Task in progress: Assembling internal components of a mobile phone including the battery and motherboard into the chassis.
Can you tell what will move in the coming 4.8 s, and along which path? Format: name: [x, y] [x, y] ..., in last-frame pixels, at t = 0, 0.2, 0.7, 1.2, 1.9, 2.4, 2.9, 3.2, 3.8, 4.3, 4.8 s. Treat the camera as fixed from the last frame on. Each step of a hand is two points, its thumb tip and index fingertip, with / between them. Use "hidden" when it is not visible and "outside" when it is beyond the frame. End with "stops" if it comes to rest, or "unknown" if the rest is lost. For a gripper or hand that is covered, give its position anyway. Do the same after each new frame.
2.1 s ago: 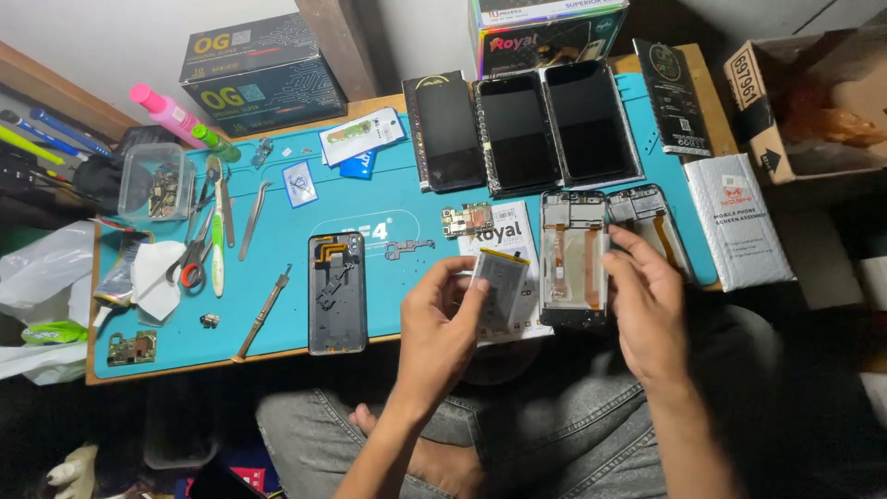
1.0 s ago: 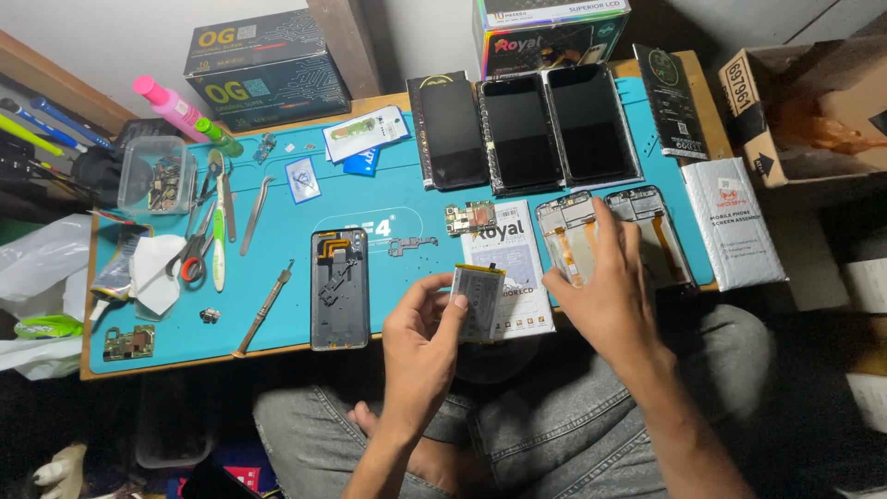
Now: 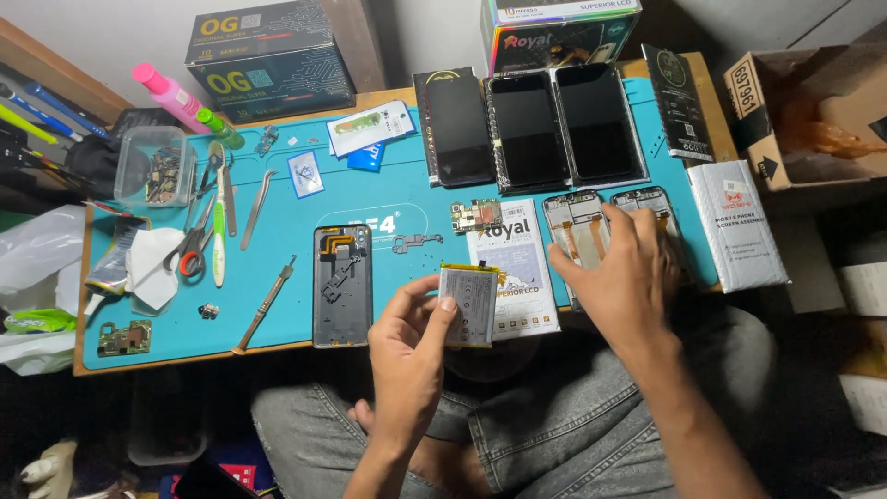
silver phone battery with yellow edges: [467, 305] [467, 306] [469, 308] [466, 312] [416, 289] [426, 276] [437, 268] [445, 267] [459, 262] [463, 265] [464, 268]
phone chassis with brown flex cables: [579, 241] [580, 243] [561, 258] stops
phone chassis with orange flex cables: [647, 219] [647, 219] [652, 243] [653, 244] [517, 249] [415, 251] [427, 252] [425, 257] [424, 265] stops
left hand: [450, 305]/[450, 279] [450, 306]/[450, 280] [453, 309]/[452, 281] [450, 313]/[451, 286] [398, 299]/[403, 275] [412, 279]/[411, 258] [422, 273]/[415, 249] [425, 272]/[424, 248] [438, 268]/[424, 252] [448, 268]/[440, 251] [448, 271]/[441, 258]
right hand: [558, 249]/[606, 209] [559, 246]/[608, 213] [641, 253]/[680, 233] [630, 257]/[680, 228] [550, 251]/[539, 198] [469, 256]/[466, 209] [481, 253]/[472, 210] [482, 255]/[469, 211] [465, 267]/[464, 220] [466, 260]/[467, 221] [470, 260]/[468, 224]

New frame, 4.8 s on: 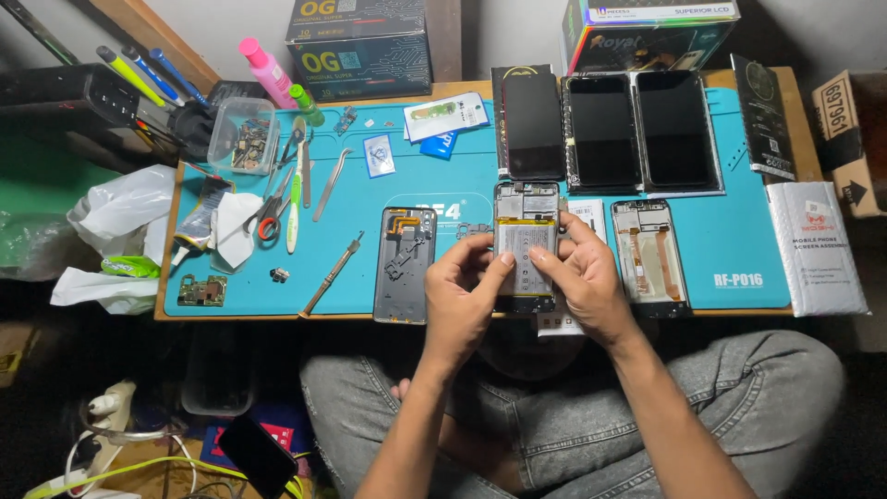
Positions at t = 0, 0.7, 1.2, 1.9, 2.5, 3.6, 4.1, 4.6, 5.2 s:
silver phone battery with yellow edges: [527, 258] [560, 242] [533, 249] [562, 283] [562, 283] [562, 283] [562, 283] [562, 283] hidden
phone chassis with orange flex cables: [527, 245] [564, 232] [677, 223] [698, 226] [642, 259] [569, 257] [647, 245] [575, 264] [545, 234]
motherboard with copper shield: [540, 209] [540, 209] [540, 209] [551, 206] [537, 203] [559, 295] [512, 258] [483, 270] [468, 273]
left hand: [513, 258]/[506, 245] [533, 259]/[521, 220] [538, 271]/[549, 233] [547, 216]/[533, 174] [547, 215]/[539, 194] [540, 297]/[550, 310] [497, 271]/[491, 258] [472, 288]/[464, 270] [400, 307]/[398, 261]
right hand: [535, 250]/[536, 215] [584, 236]/[560, 186] [714, 229]/[680, 188] [723, 248]/[714, 191] [641, 260]/[659, 208] [609, 273]/[585, 286] [645, 258]/[693, 173] [585, 275]/[600, 222] [478, 276]/[464, 248]

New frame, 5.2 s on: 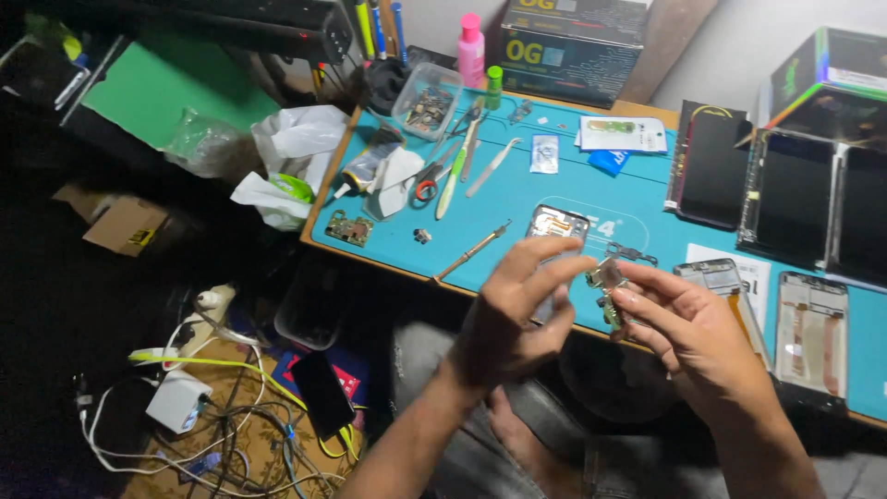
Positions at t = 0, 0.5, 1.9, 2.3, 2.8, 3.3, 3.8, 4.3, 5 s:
motherboard with copper shield: [614, 294] [616, 294] [695, 291] [696, 302] [693, 298] [691, 294] [694, 291] [691, 290] [686, 290]
white tissue: [396, 179] [385, 145] [620, 307] [631, 313] [654, 312] [653, 309] [652, 307] [648, 306] [638, 331]
left hand: [560, 304]/[591, 261] [378, 147]/[370, 146] [665, 298]/[667, 297] [674, 300]/[677, 299] [678, 300]/[679, 298] [680, 296]/[676, 294] [670, 293]/[675, 290] [667, 291]/[674, 289] [661, 304]/[663, 307]
right hand: [628, 301]/[615, 268] [625, 300]/[616, 276] [680, 307]/[702, 256] [689, 306]/[707, 280] [683, 307]/[701, 280] [678, 306]/[699, 273] [690, 300]/[704, 270] [690, 302]/[696, 269] [685, 301]/[690, 277]

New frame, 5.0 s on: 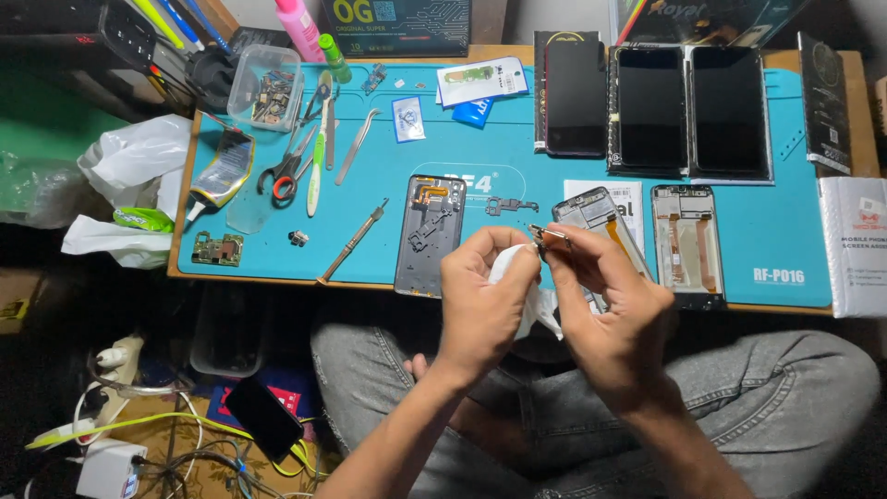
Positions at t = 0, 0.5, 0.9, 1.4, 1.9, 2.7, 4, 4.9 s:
motherboard with copper shield: [549, 240] [551, 242] [565, 244] [571, 241] [563, 245] [561, 241] stops
white tissue: [524, 288] [512, 283] [501, 279] [507, 277] [500, 270] [493, 269] [497, 281] [485, 268]
left hand: [533, 258]/[536, 260] [528, 247]/[535, 246] [523, 254]/[526, 243] [541, 262]/[540, 251] [531, 258]/[533, 250] [526, 255]/[530, 248] stops
right hand: [551, 251]/[548, 225] [546, 254]/[545, 220] [567, 259]/[569, 221] [572, 259]/[577, 221] [556, 265]/[565, 222] [553, 263]/[562, 221] [551, 261]/[561, 218] [546, 265]/[556, 222]

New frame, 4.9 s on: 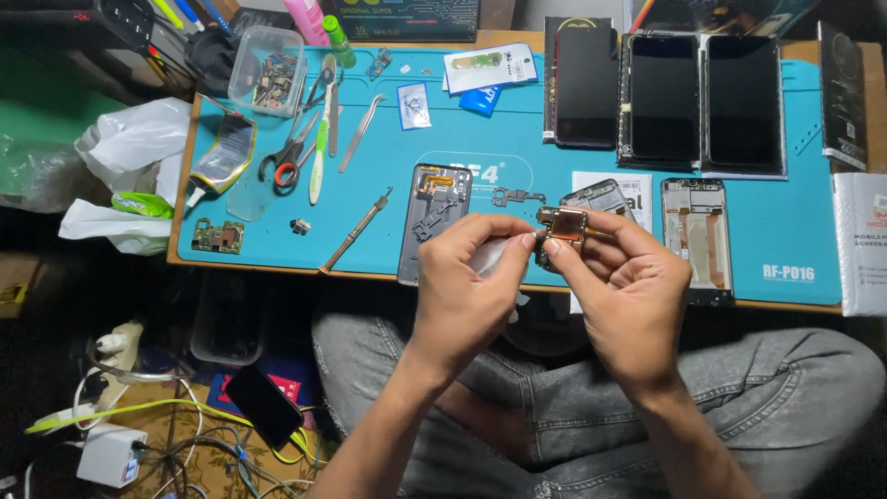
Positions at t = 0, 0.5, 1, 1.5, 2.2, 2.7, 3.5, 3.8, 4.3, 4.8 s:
phone chassis with orange flex cables: [603, 198] [603, 198] [603, 198] [603, 198] [622, 244] [634, 233] [600, 268] [603, 275] [618, 278] [626, 296]
motherboard with copper shield: [561, 233] [560, 229] [568, 219] [568, 225] [551, 244] [554, 243] [511, 211] [511, 206] stops
white tissue: [489, 258] [494, 281] [428, 248] [255, 162] [241, 162] stops
left hand: [523, 243]/[530, 236] [507, 241]/[511, 232] [408, 213]/[411, 195] [232, 149]/[199, 130] [538, 261]/[524, 223] [543, 255]/[534, 229] [502, 224]/[492, 199] stops
right hand: [552, 256]/[564, 211] [570, 242]/[567, 207] [577, 236]/[571, 204] [574, 247]/[585, 220] [611, 268]/[663, 226] [617, 261]/[669, 209] [620, 275]/[618, 223] [630, 286]/[626, 232] [646, 288]/[641, 234] [662, 303]/[652, 245]

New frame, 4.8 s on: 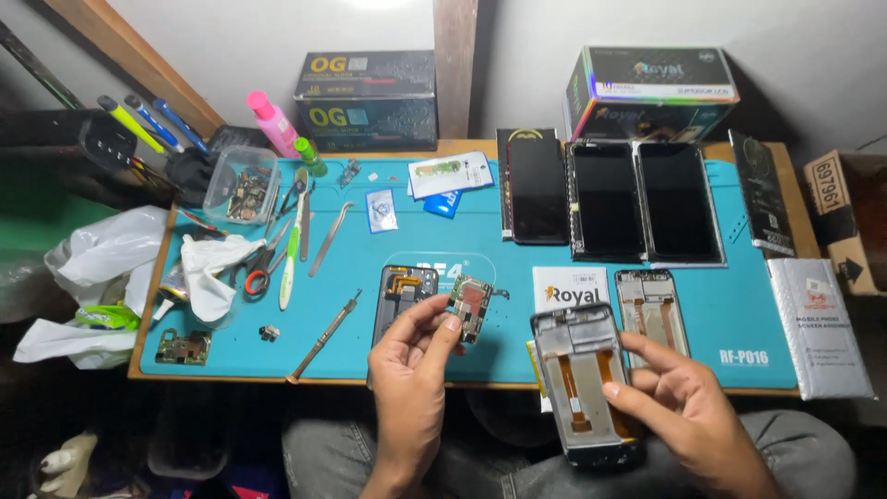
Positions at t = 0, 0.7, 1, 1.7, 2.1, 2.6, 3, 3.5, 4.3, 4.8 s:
phone chassis with orange flex cables: [585, 388] [631, 401] [585, 354] [567, 384] [566, 388] [565, 389] [571, 385] [566, 387] [558, 387] [554, 391]
motherboard with copper shield: [468, 306] [468, 299] [495, 302] [544, 326] [543, 331] [540, 333] [543, 325] [542, 324] [537, 327] [536, 332]
left hand: [455, 326]/[453, 299] [453, 321]/[447, 293] [479, 330]/[474, 294] [507, 342]/[522, 315] [508, 349]/[523, 322] [508, 350]/[517, 326] [499, 343]/[506, 307] [506, 341]/[511, 308] [503, 344]/[503, 312] [496, 336]/[505, 314]
right hand: [616, 396]/[602, 337] [709, 404]/[661, 353] [612, 361]/[606, 296] [583, 387]/[585, 296] [582, 389]/[582, 298] [576, 391]/[569, 308] [589, 385]/[584, 303] [585, 384]/[581, 305] [580, 390]/[581, 307] [574, 400]/[576, 321]

